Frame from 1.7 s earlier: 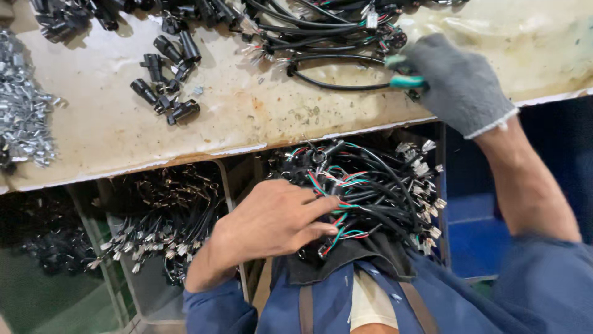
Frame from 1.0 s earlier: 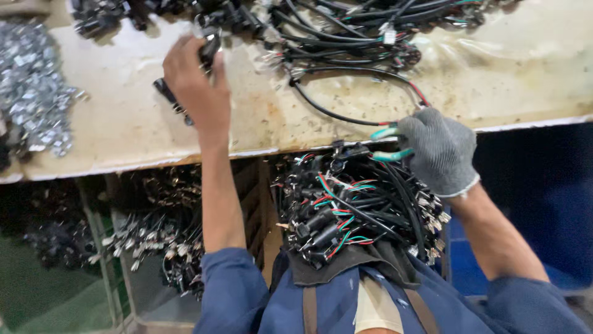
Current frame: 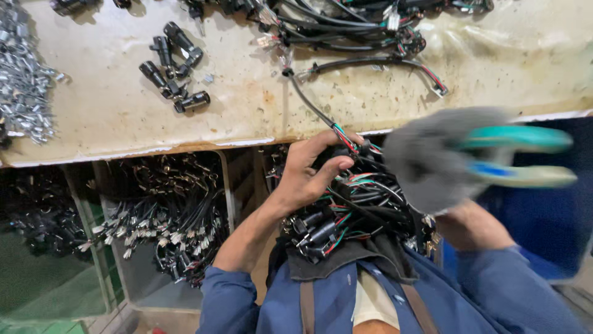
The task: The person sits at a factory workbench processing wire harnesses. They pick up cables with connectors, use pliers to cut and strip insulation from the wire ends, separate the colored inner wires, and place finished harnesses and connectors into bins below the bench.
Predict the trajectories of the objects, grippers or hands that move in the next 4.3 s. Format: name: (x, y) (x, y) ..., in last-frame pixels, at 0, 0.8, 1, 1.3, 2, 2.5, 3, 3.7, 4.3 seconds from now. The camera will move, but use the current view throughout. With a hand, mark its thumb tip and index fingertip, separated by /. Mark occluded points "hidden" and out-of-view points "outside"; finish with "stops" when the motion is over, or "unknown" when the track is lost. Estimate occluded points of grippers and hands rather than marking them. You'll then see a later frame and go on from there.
teal-handled pliers: (505, 156) (415, 76) (426, 92) (414, 107) (400, 156) (464, 76) (451, 79) (437, 81) (395, 120)
black cable with colored wires: (313, 107) (375, 216) hidden hidden hidden hidden hidden hidden hidden
black cable with colored wires: (375, 62) (375, 62) (360, 70) (362, 72) (295, 110) (335, 128) hidden hidden hidden
black cable with colored wires: hidden hidden hidden hidden hidden hidden hidden (361, 71) (348, 81)
black cable with colored wires: hidden hidden hidden hidden hidden hidden hidden (373, 63) (378, 83)
black key switch cylinder: hidden hidden hidden (206, 2) (340, 152) hidden hidden hidden hidden
black key switch cylinder: (193, 101) (193, 101) (193, 101) (193, 101) (193, 101) (193, 101) (193, 101) (204, 107) (307, 144)
left hand: (352, 161)/(355, 140) (312, 214)/(330, 177) (234, 74)/(251, 50) (224, 4)/outside (353, 164)/(353, 139) (355, 176)/(375, 141) (272, 171)/(263, 135) (202, 109)/(203, 85) (312, 152)/(311, 130)
right hand: (391, 154)/(390, 135) (414, 74)/(421, 64) (426, 103)/(441, 89) (422, 108)/(432, 93) (380, 147)/(386, 139) (404, 88)/(411, 84) unknown

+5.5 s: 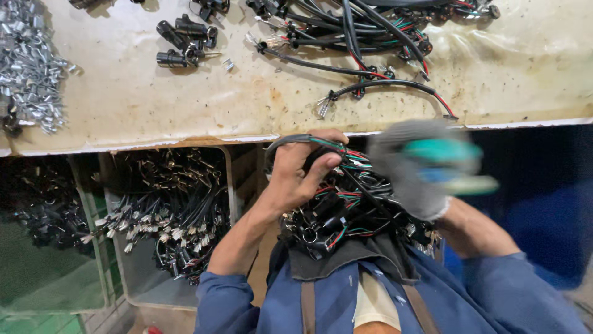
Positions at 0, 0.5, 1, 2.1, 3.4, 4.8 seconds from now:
teal-handled pliers: (443, 167) (445, 123) (397, 133) (438, 156) (443, 97) (436, 183)
black cable with colored wires: (296, 139) (301, 162) hidden hidden hidden hidden
black cable with colored wires: (389, 83) (389, 83) (354, 81) (345, 97) (314, 143) hidden
black cable with colored wires: (320, 66) (320, 66) (320, 66) (320, 66) (320, 66) (345, 98)
black key switch cylinder: (171, 59) (171, 59) hidden (308, 152) hidden hidden
black key switch cylinder: (170, 34) (170, 34) (170, 34) (170, 34) (170, 34) (332, 151)
left hand: (339, 161)/(341, 144) (350, 189)/(358, 142) (191, 53)/(189, 35) (314, 161)/(322, 136) (346, 189)/(363, 141) (346, 167)/(355, 131)
right hand: (374, 161)/(379, 149) (406, 118)/(412, 115) (417, 121)/(422, 119) (381, 156)/(389, 148) (400, 105)/(413, 101) (372, 154)/(376, 145)

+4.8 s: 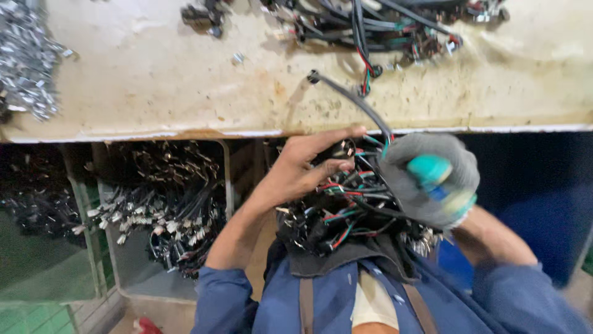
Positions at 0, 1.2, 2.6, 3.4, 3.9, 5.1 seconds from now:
teal-handled pliers: (440, 186) (361, 80) (422, 116) (414, 87) (422, 115) (567, 174)
black cable with colored wires: (352, 96) (419, 225) hidden hidden hidden hidden
black cable with colored wires: (359, 32) (355, 21) (358, 78) (402, 210) hidden hidden
black cable with colored wires: hidden hidden (413, 38) (407, 23) (388, 34) (327, 88)
black key switch cylinder: (196, 15) (196, 15) (349, 143) hidden hidden hidden
black key switch cylinder: hidden outside outside outside hidden (353, 161)
left hand: (348, 166)/(360, 130) (315, 227)/(332, 183) (358, 153)/(361, 122) (328, 186)/(362, 150) unknown
right hand: (376, 154)/(381, 145) (372, 70)/(376, 57) (374, 144)/(376, 132) (415, 92)/(428, 84) (412, 102)/(426, 93) (460, 166)/(441, 183)

